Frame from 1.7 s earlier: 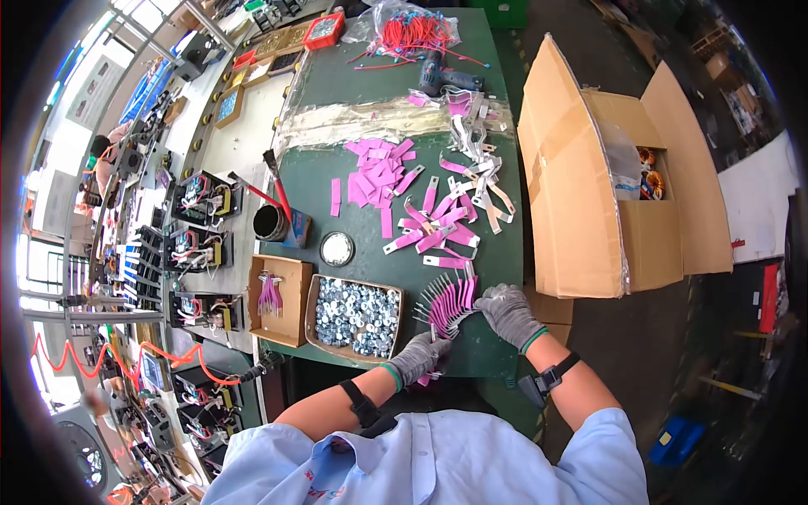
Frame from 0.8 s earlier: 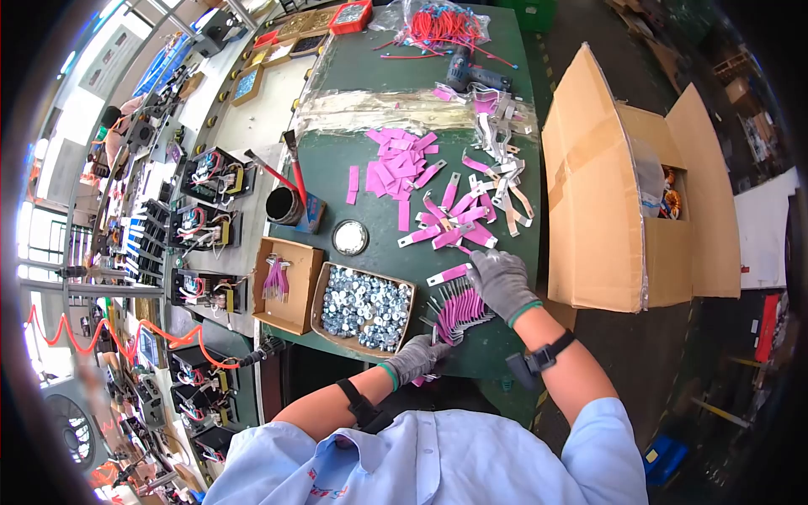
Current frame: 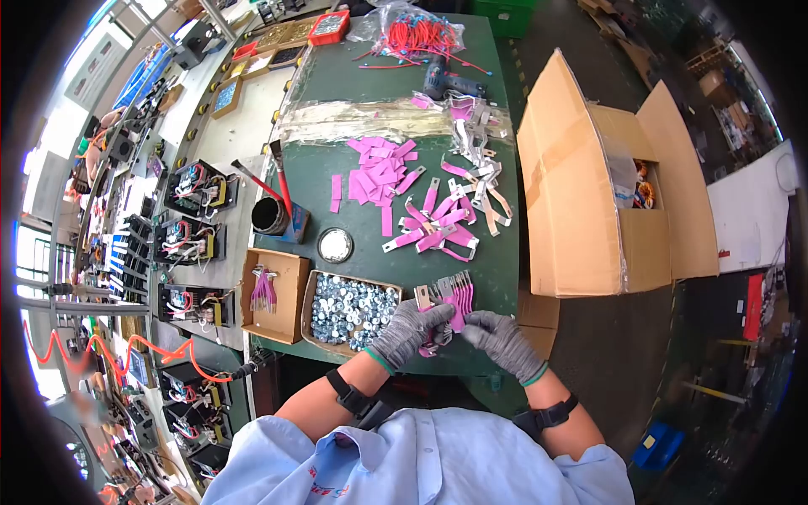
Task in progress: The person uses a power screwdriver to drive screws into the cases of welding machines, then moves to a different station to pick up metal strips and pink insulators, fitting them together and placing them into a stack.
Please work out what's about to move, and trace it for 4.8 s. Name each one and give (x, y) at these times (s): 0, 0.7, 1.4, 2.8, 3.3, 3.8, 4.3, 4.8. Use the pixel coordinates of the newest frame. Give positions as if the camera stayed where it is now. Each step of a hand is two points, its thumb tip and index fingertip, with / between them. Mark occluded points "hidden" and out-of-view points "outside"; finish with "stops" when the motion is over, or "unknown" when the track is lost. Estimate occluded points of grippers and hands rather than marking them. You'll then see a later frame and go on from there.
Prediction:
metal strip with pink sleeve: (425, 307) (427, 316) (438, 304) (465, 319) (478, 284) (477, 287) hidden hidden
metal strip with pink sleeve: (431, 345) (439, 334) (456, 328) hidden hidden (440, 336) stops
left hand: (454, 308)/(447, 321) (422, 291)/(442, 299) (428, 275)/(444, 279) (445, 318)/(458, 326) (464, 334)/(443, 332) (450, 336)/(435, 336) (410, 263)/(406, 249) (389, 256)/(395, 246)
right hand: (467, 330)/(465, 326) (464, 334)/(469, 317) (457, 354)/(459, 339) (470, 344)/(473, 333) (484, 310)/(482, 302) (488, 308)/(491, 296) (433, 265)/(442, 258) (421, 244)/(423, 251)

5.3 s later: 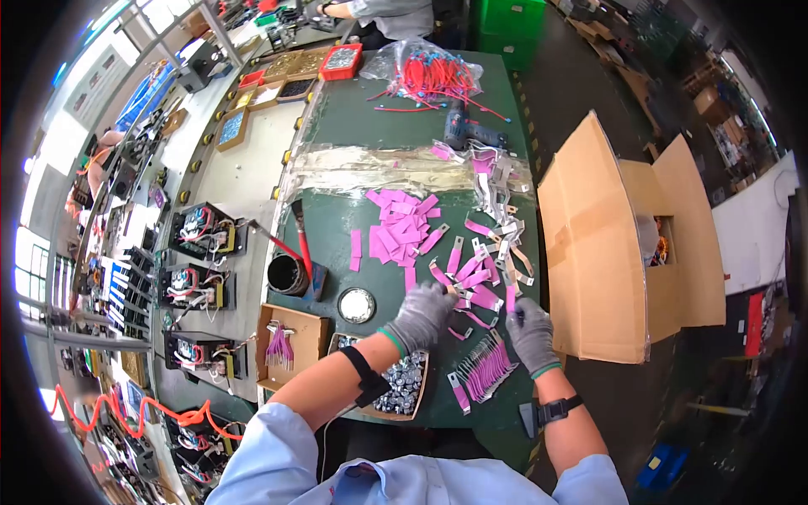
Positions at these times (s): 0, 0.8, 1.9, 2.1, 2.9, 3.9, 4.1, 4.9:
metal strip with pink sleeve: (433, 239) (433, 239) (433, 239) (433, 239) (433, 239) (433, 239) (433, 239) (460, 253)
metal strip with pink sleeve: hidden (498, 263) (498, 263) (498, 263) (498, 263) (494, 255) (492, 261) (483, 285)
left hand: (447, 315)/(452, 298) (472, 270)/(466, 270) (485, 305)/(489, 299) (482, 301)/(487, 296) (475, 289)/(475, 283) (462, 325)/(469, 308) (436, 306)/(434, 295) (460, 247)/(453, 258)
right hand: (510, 317)/(514, 312) (507, 352)/(511, 339) (520, 357)/(521, 353) (518, 362)/(520, 357) (512, 318)/(513, 314) (475, 278)/(484, 264) (478, 290)/(480, 281) (474, 309)/(480, 295)

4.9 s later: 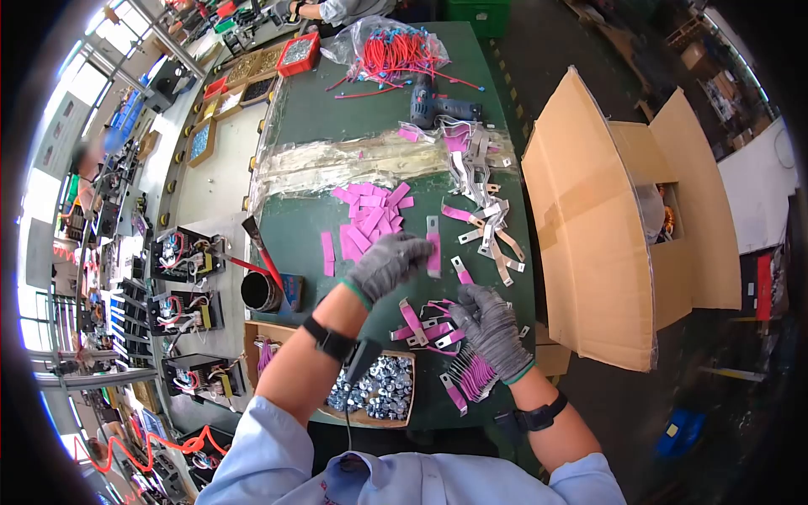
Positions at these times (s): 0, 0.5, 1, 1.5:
metal strip with pink sleeve: (433, 249) (442, 291) hidden hidden
bent metal strip with pink sleeve: (457, 213) (457, 213) (465, 216) (461, 281)
left hand: (431, 243)/(425, 256) (442, 295)/(438, 313) (457, 223)/(455, 214) (462, 282)/(459, 294)
right hand: (453, 312)/(459, 295) (452, 324)/(456, 315) (467, 348)/(467, 335) (476, 318)/(481, 306)

